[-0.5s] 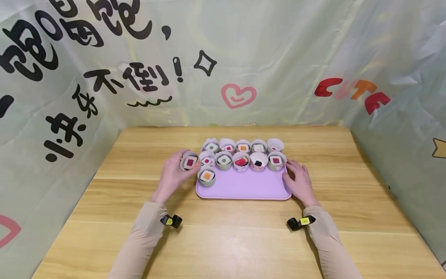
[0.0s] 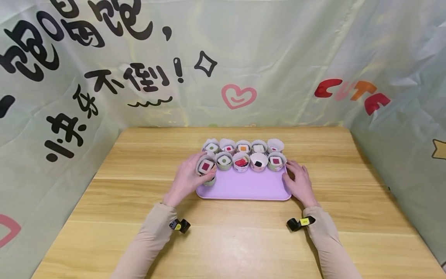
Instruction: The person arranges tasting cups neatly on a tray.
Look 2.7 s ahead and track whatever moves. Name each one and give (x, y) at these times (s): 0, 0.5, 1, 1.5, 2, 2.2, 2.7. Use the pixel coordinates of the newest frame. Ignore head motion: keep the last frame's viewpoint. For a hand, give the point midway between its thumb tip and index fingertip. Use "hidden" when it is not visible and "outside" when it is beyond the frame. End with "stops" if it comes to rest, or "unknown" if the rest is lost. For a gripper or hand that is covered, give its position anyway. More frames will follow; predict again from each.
paper tasting cup with dark red square-centered sushi: (206, 166) (208, 169) (210, 172) (210, 172) (211, 172) (214, 171) (223, 171)
left hand: (214, 164) (216, 167) (219, 169) (219, 169) (220, 168) (222, 168) (231, 169)

